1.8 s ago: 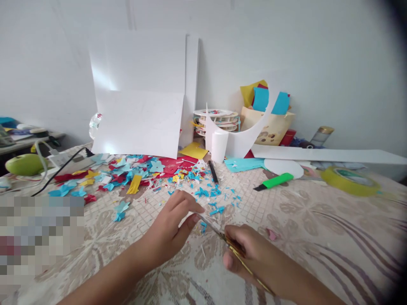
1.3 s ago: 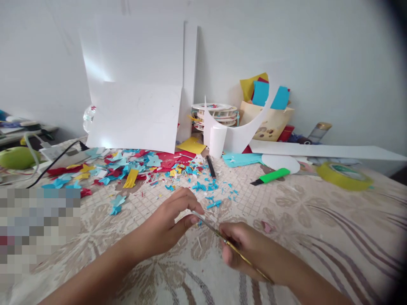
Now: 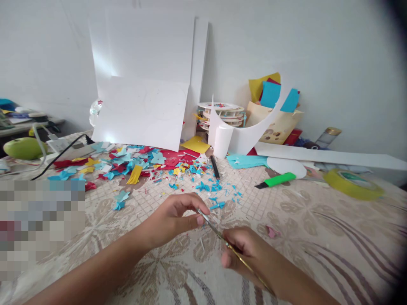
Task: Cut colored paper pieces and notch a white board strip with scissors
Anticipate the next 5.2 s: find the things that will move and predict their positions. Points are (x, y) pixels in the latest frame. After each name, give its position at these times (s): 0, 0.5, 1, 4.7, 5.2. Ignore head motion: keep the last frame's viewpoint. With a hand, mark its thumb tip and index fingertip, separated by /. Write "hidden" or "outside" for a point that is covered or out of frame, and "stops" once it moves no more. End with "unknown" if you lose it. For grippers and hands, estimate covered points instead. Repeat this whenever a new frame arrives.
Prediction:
small white board square: (200, 213) (199, 213) (200, 208) hidden (129, 135)
left hand: (206, 220)/(210, 219) (208, 221)/(212, 218) (208, 219)/(211, 200) (131, 147)/(130, 145) (138, 137)/(137, 134)
right hand: (216, 258)/(231, 265) (231, 259)/(232, 265) (217, 264)/(229, 277) unknown

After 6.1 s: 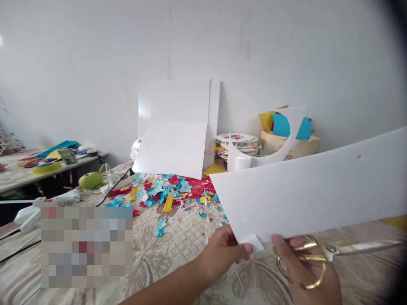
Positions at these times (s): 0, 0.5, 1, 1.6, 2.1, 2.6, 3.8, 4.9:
gold-handled scissors: (328, 252) (311, 242) (324, 247) (325, 245) (282, 249) (262, 266) (298, 257) (301, 264)
long white board strip: (318, 191) (325, 184) (337, 182) (338, 180) (325, 159) (339, 167) (322, 202) (334, 197)
small white board square: (254, 244) (250, 243) (252, 249) (252, 249) (238, 229) (241, 233) (245, 239) (238, 230)
left hand: (258, 249)/(255, 242) (250, 243)/(250, 261) (254, 249)/(253, 270) (255, 248)/(252, 268) (238, 228)/(238, 244) (242, 233)/(241, 246) (246, 237)/(245, 254) (239, 227)/(239, 217)
right hand: (272, 237)/(291, 245) (284, 232)/(280, 232) (285, 241)/(295, 253) (286, 239)/(296, 255) (269, 246)/(259, 253) (255, 279)/(252, 270) (276, 228)/(272, 226) (274, 233)/(274, 219)

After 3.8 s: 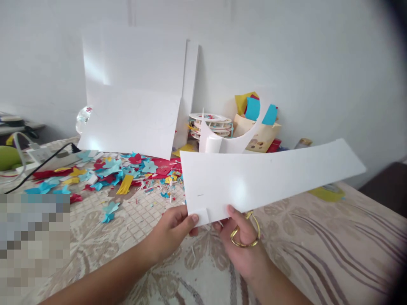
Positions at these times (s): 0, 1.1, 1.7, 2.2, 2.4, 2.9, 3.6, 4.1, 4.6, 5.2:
gold-handled scissors: (245, 229) (247, 235) (246, 236) (246, 235) (242, 238) (232, 245) (231, 251) (239, 238) (224, 225) (218, 231)
long white board strip: (273, 178) (284, 172) (286, 171) (287, 169) (289, 171) (281, 179) (281, 184) (279, 176) (280, 134) (269, 149)
small white board square: (200, 217) (195, 209) (196, 208) (197, 210) (198, 209) (202, 212) (202, 212) (202, 220) (179, 194) (192, 207)
left hand: (201, 215)/(199, 231) (195, 206)/(198, 196) (196, 207)/(198, 201) (196, 207)/(199, 199) (197, 207)/(198, 196) (200, 210)/(195, 193) (199, 208)/(193, 193) (200, 214)/(197, 192) (178, 189)/(177, 171) (193, 204)/(190, 185)
right hand: (231, 204)/(227, 202) (228, 209)/(231, 195) (228, 209)/(234, 192) (227, 209)/(232, 192) (225, 213)/(229, 195) (215, 219)/(213, 210) (211, 224)/(211, 230) (220, 215)/(219, 214) (210, 231)/(216, 231) (206, 233)/(215, 238)

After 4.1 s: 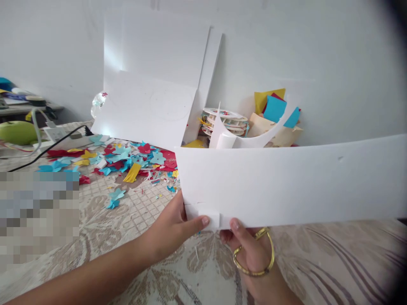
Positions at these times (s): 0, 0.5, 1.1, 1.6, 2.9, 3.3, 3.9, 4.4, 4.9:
gold-handled scissors: (254, 250) (233, 231) (227, 236) (226, 236) (230, 235) (226, 235) (223, 235) (220, 236) (224, 245)
long white board strip: (315, 185) (325, 133) (303, 151) (296, 155) (301, 164) (284, 167) (283, 166) (285, 164) (274, 166)
small white board square: (210, 221) (188, 190) (199, 206) (198, 204) (205, 212) (202, 212) (190, 252) (196, 263) (196, 263)
left hand: (211, 216)/(207, 191) (189, 185)/(189, 165) (203, 203)/(200, 182) (202, 201)/(200, 181) (211, 211)/(214, 187) (209, 209)/(209, 184) (212, 219)/(204, 186) (198, 195)/(200, 200) (199, 199)/(199, 202)
right hand: (233, 220)/(230, 218) (218, 235)/(223, 236) (214, 236)/(222, 243) (216, 236)/(219, 248) (215, 236)/(231, 259) (213, 236)/(221, 257) (211, 240)/(212, 250) (208, 247)/(210, 255) (209, 247)/(223, 264)

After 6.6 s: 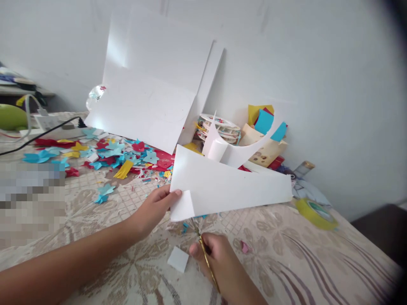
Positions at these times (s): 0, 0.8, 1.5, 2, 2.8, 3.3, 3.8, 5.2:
gold-handled scissors: (202, 241) (260, 240) (250, 249) (248, 250) (256, 253) (257, 255) (197, 245) (201, 243)
long white board strip: (235, 186) (273, 194) (273, 204) (269, 205) (273, 204) (274, 203) (265, 164) (264, 183)
larger white board square: (182, 207) (177, 207) (183, 213) (185, 214) (189, 215) (189, 219) (172, 201) (182, 214)
left hand: (183, 191)/(185, 196) (179, 189)/(181, 193) (180, 196)/(180, 216) unknown
right hand: (188, 244)/(202, 261) (268, 208)/(249, 199) (244, 210)/(249, 192) (245, 211)/(244, 193) (247, 211)/(244, 193) (250, 212)/(242, 196) (176, 280)/(184, 253) (186, 250)/(182, 263)

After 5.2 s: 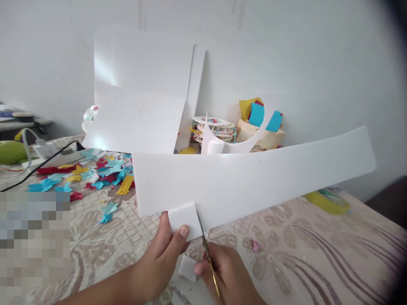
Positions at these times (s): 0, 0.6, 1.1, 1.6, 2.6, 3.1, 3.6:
gold-handled scissors: (207, 249) (205, 240) (204, 245) (223, 238) (253, 241) (267, 242) (267, 248)
long white board strip: (261, 180) (248, 185) (231, 141) (262, 178) (261, 188) (258, 200) (256, 201)
larger white board square: (185, 222) (187, 221) (162, 195) (179, 212) (192, 207) (181, 196) (184, 202)
left hand: (185, 221)/(187, 217) (189, 220)/(187, 214) (166, 198)/(164, 206) (179, 213)/(180, 211) (192, 207)/(166, 186) (179, 194)/(160, 175) (182, 203)/(179, 214)
right hand: (192, 259)/(192, 272) (196, 251)/(193, 274) (194, 259)/(193, 264) (216, 241)/(213, 256) unknown

